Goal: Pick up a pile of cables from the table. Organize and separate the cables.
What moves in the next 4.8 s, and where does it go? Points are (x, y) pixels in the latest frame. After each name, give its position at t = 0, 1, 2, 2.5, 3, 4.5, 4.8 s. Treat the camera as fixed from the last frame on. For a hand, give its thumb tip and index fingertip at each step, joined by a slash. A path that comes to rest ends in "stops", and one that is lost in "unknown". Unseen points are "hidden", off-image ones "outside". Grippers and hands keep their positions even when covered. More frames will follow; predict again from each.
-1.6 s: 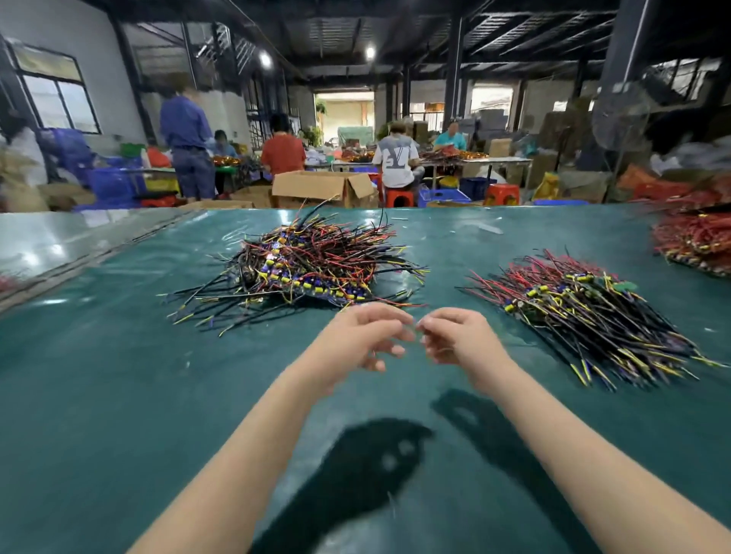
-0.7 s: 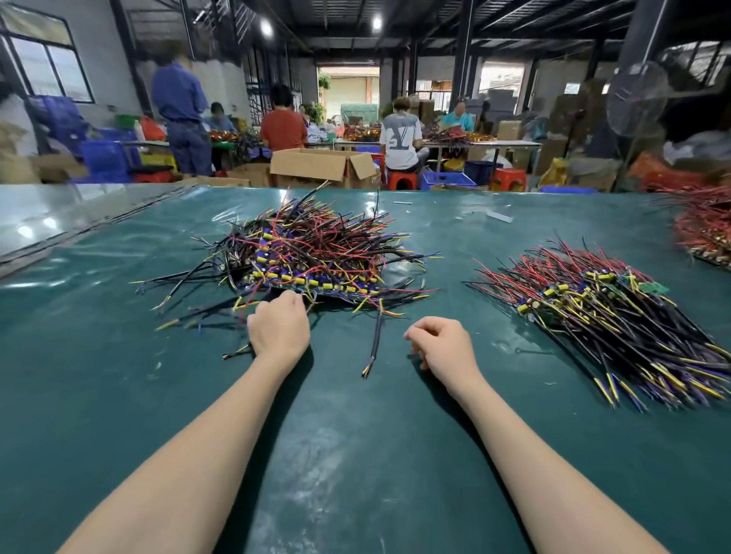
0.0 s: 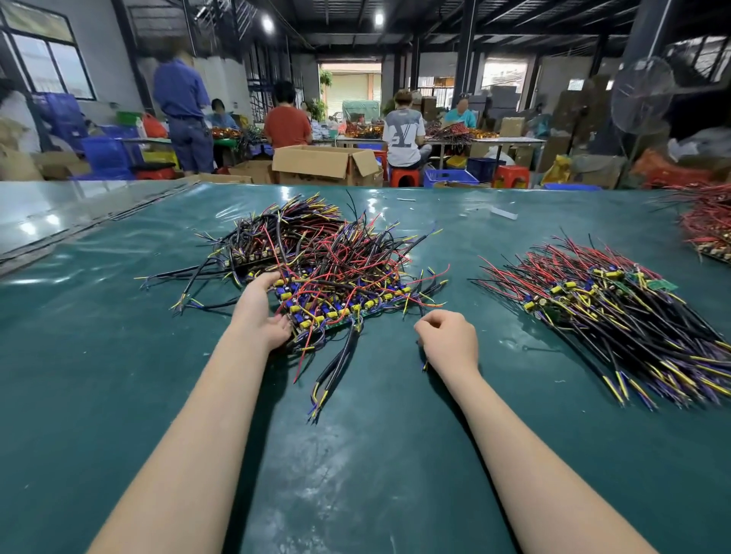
bundle of cables on circuit boards: (337, 286) (355, 283) (356, 294) (302, 289) (249, 292) (358, 302) (357, 305)
bundle of cables on circuit boards: hidden hidden hidden (421, 265) (425, 210) (369, 248) (369, 248)
left hand: (285, 274)/(283, 292) (326, 308)/(319, 286) (322, 297)/(333, 302) (307, 278)/(319, 291) (240, 278)/(256, 281) (361, 290)/(377, 286) (341, 283)/(355, 277)
right hand: (423, 327)/(413, 331) (429, 285)/(436, 290) (429, 295)/(428, 291) (430, 292)/(432, 287) (425, 238)/(427, 232) unknown

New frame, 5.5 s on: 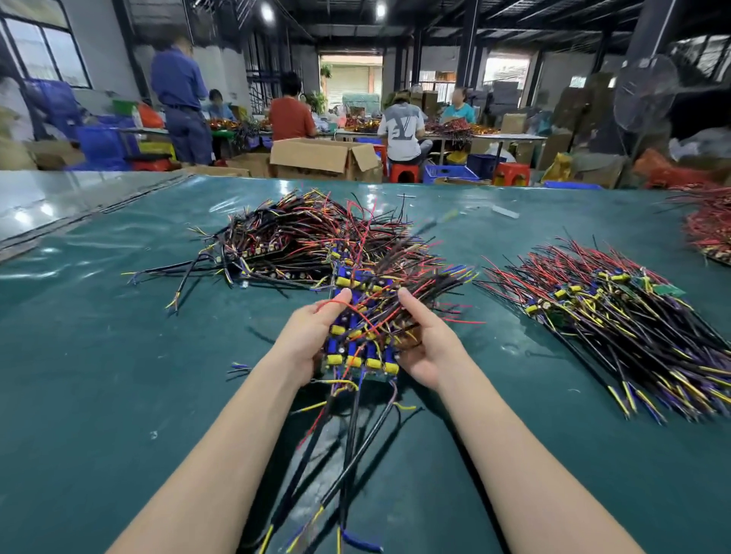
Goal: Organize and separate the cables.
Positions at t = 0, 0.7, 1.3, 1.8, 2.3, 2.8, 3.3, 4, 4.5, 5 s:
bundle of cables on circuit boards: (365, 326) (364, 329) (368, 329) (360, 337) (366, 334) (355, 334) (274, 313) (269, 325) stops
strip of wired circuit boards: hidden hidden hidden hidden hidden hidden (416, 309) (391, 306) (358, 315) (362, 320)
left hand: (352, 294)/(361, 308) (327, 273)/(343, 313) (340, 270)/(349, 307) (321, 277)/(345, 318) (334, 271)/(348, 308) (326, 268)/(362, 298) (249, 270)/(264, 290) (367, 279)/(372, 287) (321, 272)/(338, 309) (334, 276)/(351, 300)
right hand: (389, 294)/(374, 299) (371, 298)/(372, 296) (380, 300)/(387, 298) (347, 311)/(359, 301) (355, 318)/(358, 308) (355, 304)/(355, 291) (421, 289)/(415, 288) (397, 316)/(385, 292) (367, 320)/(359, 312) (393, 304)/(380, 294)

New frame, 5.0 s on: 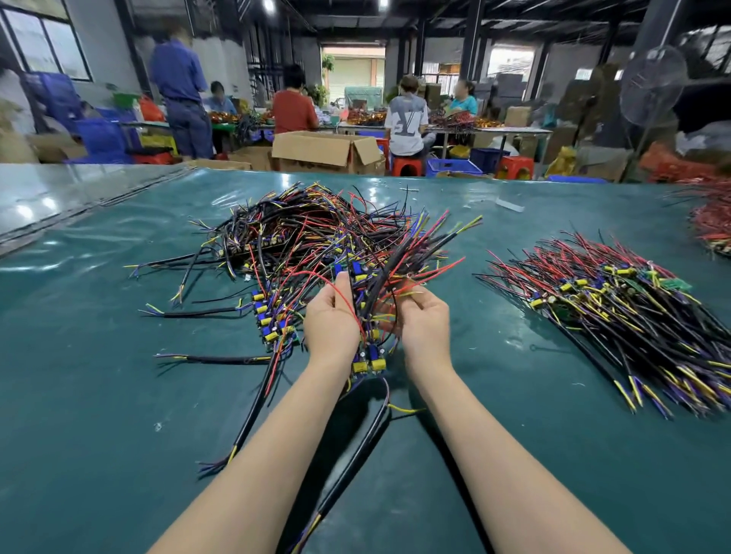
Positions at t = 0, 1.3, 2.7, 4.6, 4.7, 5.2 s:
strip of wired circuit boards: hidden hidden hidden (337, 334) (314, 325) (254, 289)
strip of wired circuit boards: (365, 314) (376, 316) (368, 325) (389, 334) (380, 336) (424, 312)
left hand: (338, 269)/(355, 294) (349, 271)/(367, 291) (331, 261)/(359, 286) (311, 267)/(328, 287) (267, 262)/(292, 282) (240, 295)/(237, 297)
right hand: (397, 298)/(384, 288) (380, 290)/(360, 290) (376, 308)/(358, 323) (389, 282)/(384, 304) (380, 298)/(378, 303) (433, 292)/(439, 288)

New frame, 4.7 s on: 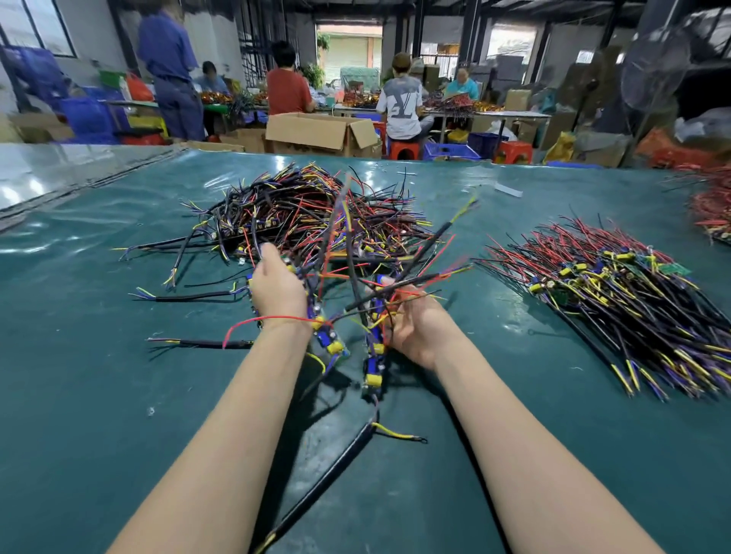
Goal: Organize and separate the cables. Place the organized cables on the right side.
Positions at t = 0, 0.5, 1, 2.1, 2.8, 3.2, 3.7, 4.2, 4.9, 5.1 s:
strip of wired circuit boards: (311, 308) (249, 271) (242, 279) stops
strip of wired circuit boards: (377, 320) (421, 294) (414, 306) (340, 275) (344, 274) (346, 275) (326, 296) (306, 300) stops
single cable with small circuit board: hidden hidden hidden (394, 287) (396, 286) (398, 288) (420, 278) (380, 283) (394, 298) (393, 298)
left hand: (262, 244)/(287, 264) (234, 278)/(231, 279) (415, 329)/(415, 328) (370, 282)/(371, 283) (372, 282)/(371, 278) (370, 283)/(377, 283) (351, 287)/(366, 293) (366, 271)/(371, 270) (404, 302)/(391, 287) (396, 302)/(388, 287)
right hand: (377, 281)/(376, 286) (431, 276)/(438, 271) (394, 278)/(399, 278) (394, 280)/(394, 281) (392, 282)/(394, 284) (395, 280)/(391, 282) (410, 268)/(420, 266) (390, 309)/(373, 275) (401, 280)/(404, 295) (398, 281)/(394, 283)

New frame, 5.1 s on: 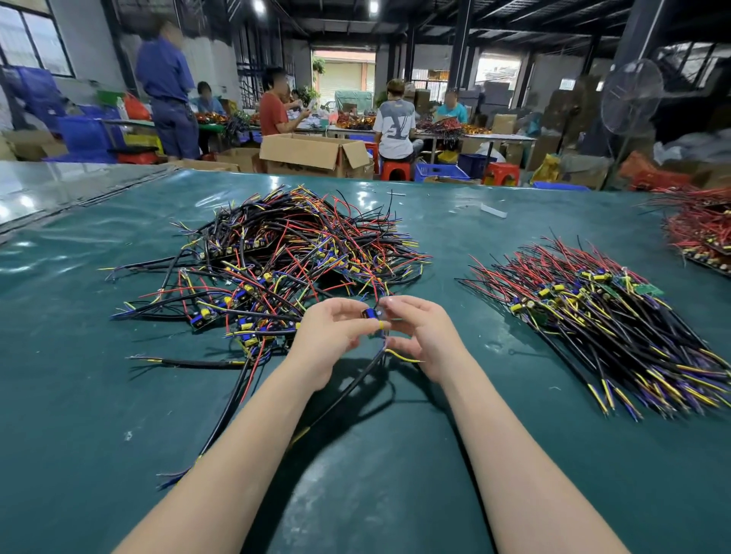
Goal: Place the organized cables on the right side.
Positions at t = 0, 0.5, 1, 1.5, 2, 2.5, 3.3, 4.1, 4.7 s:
single cable with small circuit board: (376, 320) (371, 344) (362, 349) (355, 345) (352, 333) (354, 337) (364, 348) (354, 342) (360, 338)
left hand: (378, 324)/(371, 309) (377, 334)/(380, 332) (367, 340)/(374, 337) (360, 333)/(360, 336) (363, 329)/(362, 334) (366, 325)/(366, 330) (381, 340)/(377, 345) (371, 321)/(376, 330) (364, 337)/(366, 326)
right hand: (381, 302)/(377, 305) (370, 324)/(369, 325) (367, 325)/(365, 320) (377, 305)/(380, 304) (367, 321)/(368, 319) (367, 319)/(367, 311) (437, 279)/(429, 291) (364, 313)/(364, 318) (370, 317)/(373, 312)

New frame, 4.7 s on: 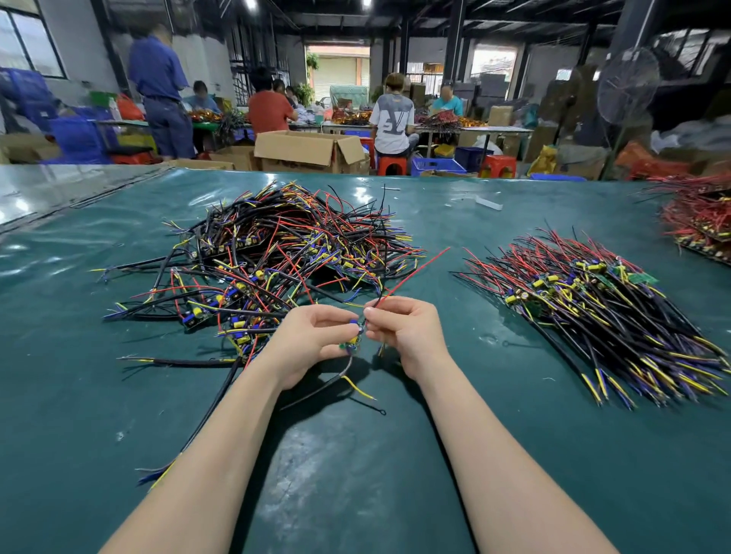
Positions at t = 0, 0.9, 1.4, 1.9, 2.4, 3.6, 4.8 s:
single cable with small circuit board: (353, 334) (346, 336) (353, 341) (348, 340) (342, 335) (349, 347) (337, 339)
left hand: (357, 332)/(359, 322) (362, 324)/(362, 332) (373, 328)/(356, 354) (366, 329)/(358, 359) (358, 320)/(362, 345) (371, 346)/(378, 362) (333, 327)/(350, 322)
right hand: (363, 312)/(365, 307) (394, 292)/(405, 291) (411, 276)/(418, 276) (424, 266)/(412, 273) (350, 313)/(347, 323) (423, 286)/(415, 288) (345, 319)/(347, 324)

